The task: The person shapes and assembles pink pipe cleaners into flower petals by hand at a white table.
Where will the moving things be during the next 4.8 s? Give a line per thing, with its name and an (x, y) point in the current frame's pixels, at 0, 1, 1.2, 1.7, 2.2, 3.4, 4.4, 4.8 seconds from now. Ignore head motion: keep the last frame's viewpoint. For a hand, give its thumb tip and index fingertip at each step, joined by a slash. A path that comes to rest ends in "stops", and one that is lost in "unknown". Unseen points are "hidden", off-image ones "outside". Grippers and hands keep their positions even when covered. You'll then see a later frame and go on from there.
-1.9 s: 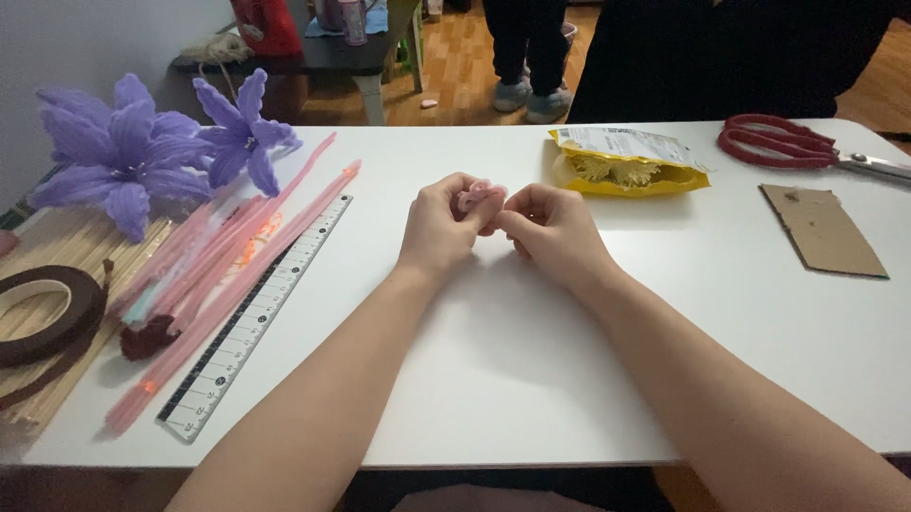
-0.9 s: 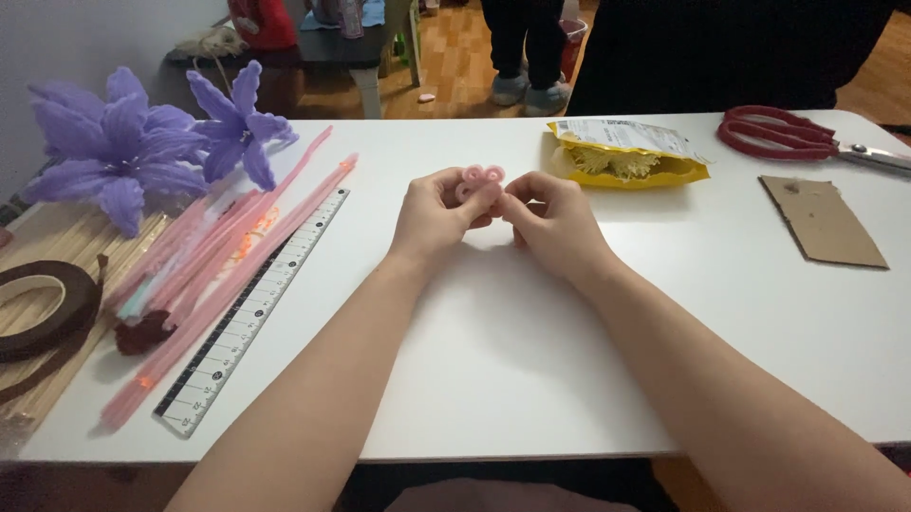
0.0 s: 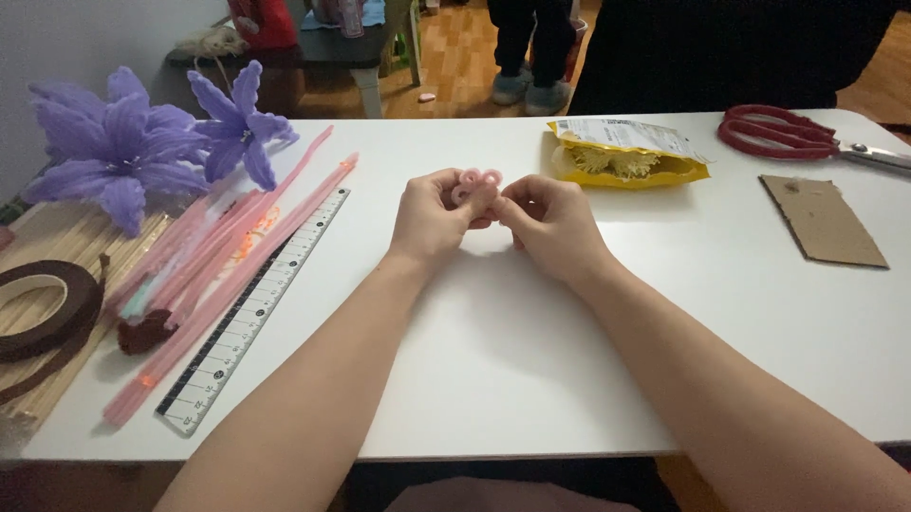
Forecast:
left hand: (500, 183)/(494, 193) (504, 181)/(492, 169) (502, 182)/(492, 179) (501, 181)/(492, 179) (496, 174)/(496, 176) (500, 181)/(490, 183) (500, 178)/(491, 179) (496, 181)/(486, 193)

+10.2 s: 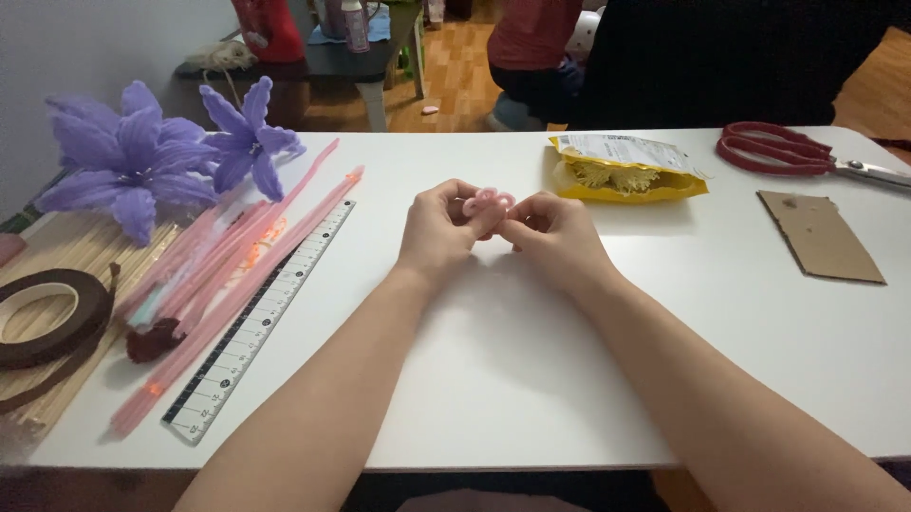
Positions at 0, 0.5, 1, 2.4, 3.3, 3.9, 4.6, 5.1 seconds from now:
right hand: (499, 224)/(502, 225) (504, 214)/(504, 215) (499, 210)/(502, 214) (500, 199)/(504, 203) (500, 213)/(502, 213) stops

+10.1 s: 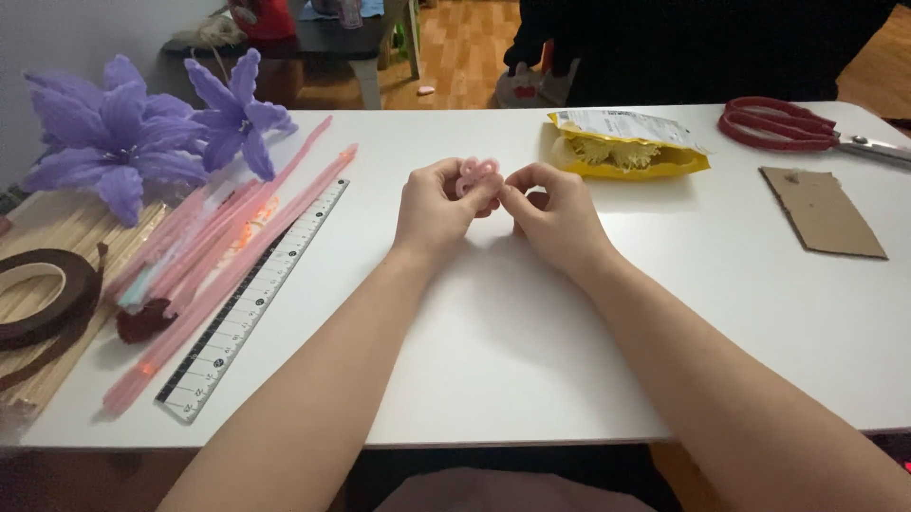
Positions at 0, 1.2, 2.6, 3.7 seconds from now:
left hand: (498, 173)/(491, 186) (501, 178)/(496, 191) (500, 180)/(493, 194) (500, 178)/(498, 168)

